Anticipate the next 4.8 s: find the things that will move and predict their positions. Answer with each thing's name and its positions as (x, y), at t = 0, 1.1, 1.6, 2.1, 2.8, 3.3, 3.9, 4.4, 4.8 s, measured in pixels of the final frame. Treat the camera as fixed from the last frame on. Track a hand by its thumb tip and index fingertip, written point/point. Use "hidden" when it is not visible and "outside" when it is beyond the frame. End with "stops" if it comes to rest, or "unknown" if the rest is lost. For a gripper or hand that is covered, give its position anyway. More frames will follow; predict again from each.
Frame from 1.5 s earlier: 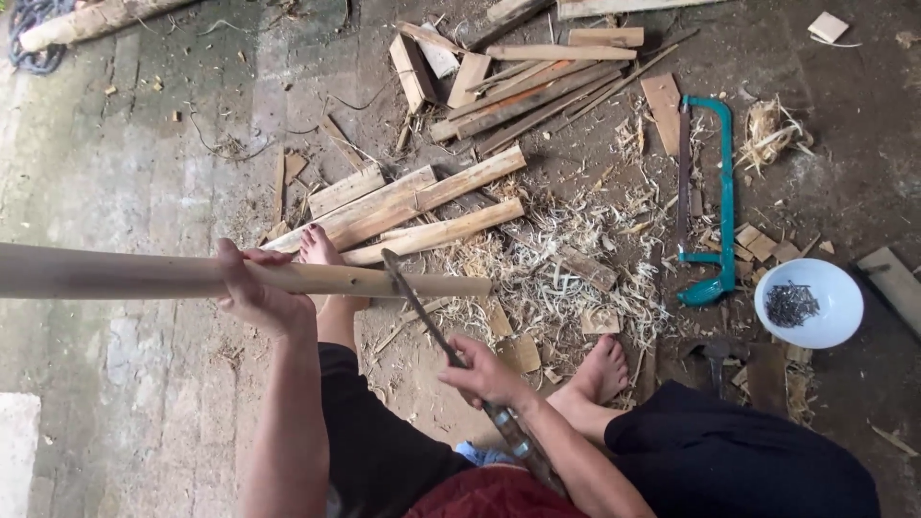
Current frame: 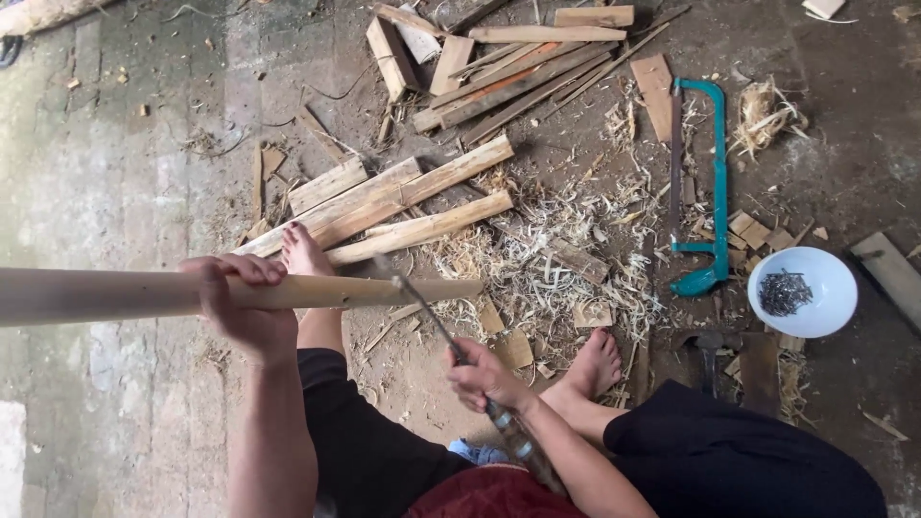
long wooden pole: (242, 292) (257, 312) (243, 310) (252, 309) (259, 307) (251, 303) (250, 303) (247, 301) (237, 302)
machete with long handle: (463, 360) (444, 394) (451, 366) (465, 365) (461, 365) (457, 375) (462, 355) (486, 354) (461, 355)
left hand: (213, 266)/(220, 270) (229, 293)/(235, 290) (196, 290)/(214, 291) (215, 288)/(232, 290) (228, 286)/(226, 282) (204, 280)/(223, 282) (201, 282)/(220, 281) (197, 276)/(215, 278) (181, 275)/(206, 280)
right hand: (451, 379)/(451, 367) (439, 419)/(442, 403) (439, 385)/(440, 376) (451, 376)/(451, 363) (447, 383)/(452, 375) (443, 383)/(445, 373) (448, 368)/(450, 357) (470, 352)/(473, 344) (444, 369)/(450, 364)

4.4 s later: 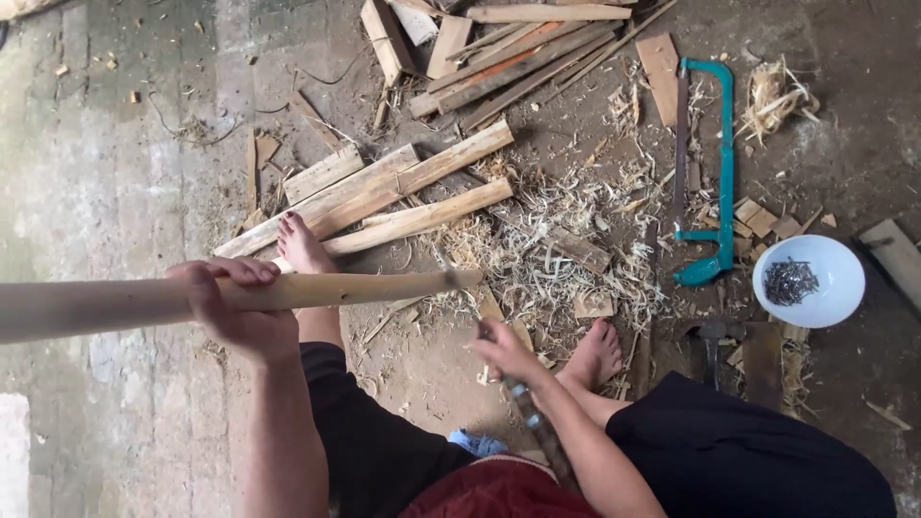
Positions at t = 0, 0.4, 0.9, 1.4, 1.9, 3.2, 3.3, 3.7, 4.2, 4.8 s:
long wooden pole: (242, 295) (231, 296) (235, 288) (237, 287) (221, 291) (239, 285) (236, 290) (247, 313) (242, 307) (227, 307)
machete with long handle: (486, 345) (462, 347) (472, 335) (484, 339) (456, 354) (465, 353) (484, 337) (445, 374) (446, 377) (471, 339)
left hand: (188, 270)/(208, 272) (172, 269)/(199, 273) (173, 263)/(202, 268) (175, 261)/(204, 264) (171, 263)/(199, 269) (169, 257)/(198, 258) (164, 265)/(193, 265) (196, 306)/(219, 290) (178, 294)/(190, 276) (149, 293)/(177, 286)
right hand: (471, 343)/(474, 335) (445, 361)/(451, 355) (456, 346)/(458, 338) (469, 344)/(472, 337) (442, 363)/(444, 355) (452, 363)/(453, 350) (469, 347)/(471, 330) (436, 390)/(439, 378) (441, 395)/(441, 385) (454, 344)/(459, 343)

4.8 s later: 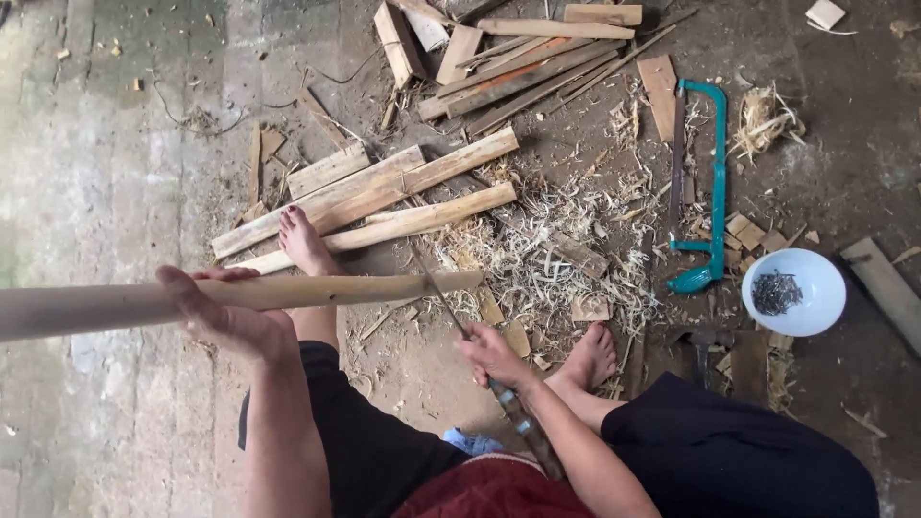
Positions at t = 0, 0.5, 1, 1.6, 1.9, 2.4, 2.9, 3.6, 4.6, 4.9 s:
machete with long handle: (471, 341) (466, 350) (453, 357) (494, 339) (453, 358) (457, 354) (449, 358) (477, 341) (451, 363) (481, 347)
left hand: (168, 278)/(192, 274) (163, 282)/(194, 278) (161, 273)/(192, 271) (149, 274)/(161, 271) (142, 277)/(157, 274) (152, 275)/(158, 273) (142, 272)/(164, 269) (156, 275)/(181, 273) (151, 274)/(179, 270) (165, 276)/(190, 272)
right hand: (455, 346)/(459, 345) (452, 355)/(458, 353) (440, 368)/(449, 359) (481, 341)/(483, 338) (445, 367)/(446, 363) (444, 364)/(448, 361) (439, 368)/(435, 354) (465, 345)/(468, 340) (440, 374)/(447, 366) (470, 350)/(469, 339)

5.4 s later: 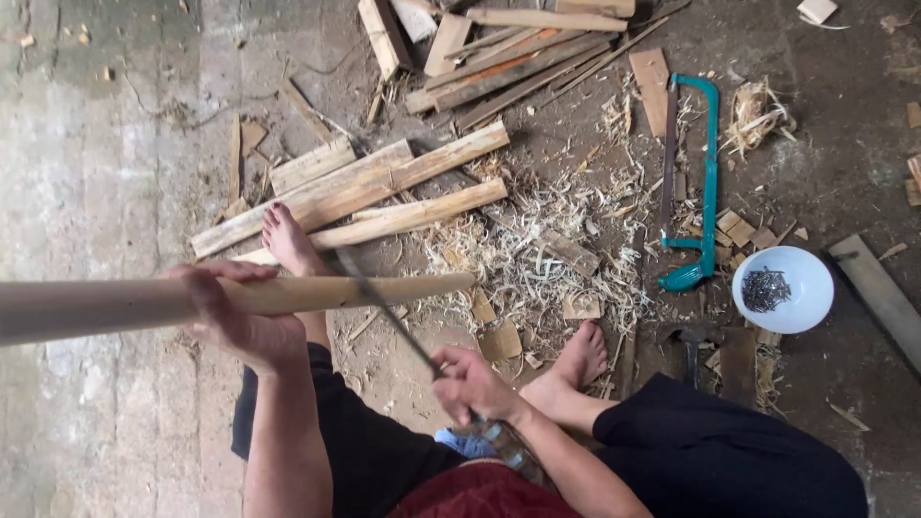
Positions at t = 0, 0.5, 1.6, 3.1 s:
long wooden pole: (239, 298) (234, 303) (232, 306) (199, 341)
machete with long handle: (442, 376) (439, 373) (472, 347) (460, 369)
left hand: (184, 273)/(198, 265) (178, 277)/(188, 274) (219, 283)/(212, 277) (211, 343)/(223, 285)
right hand: (433, 387)/(432, 376) (433, 383)/(431, 375) (465, 350)/(462, 334) (461, 378)/(452, 372)

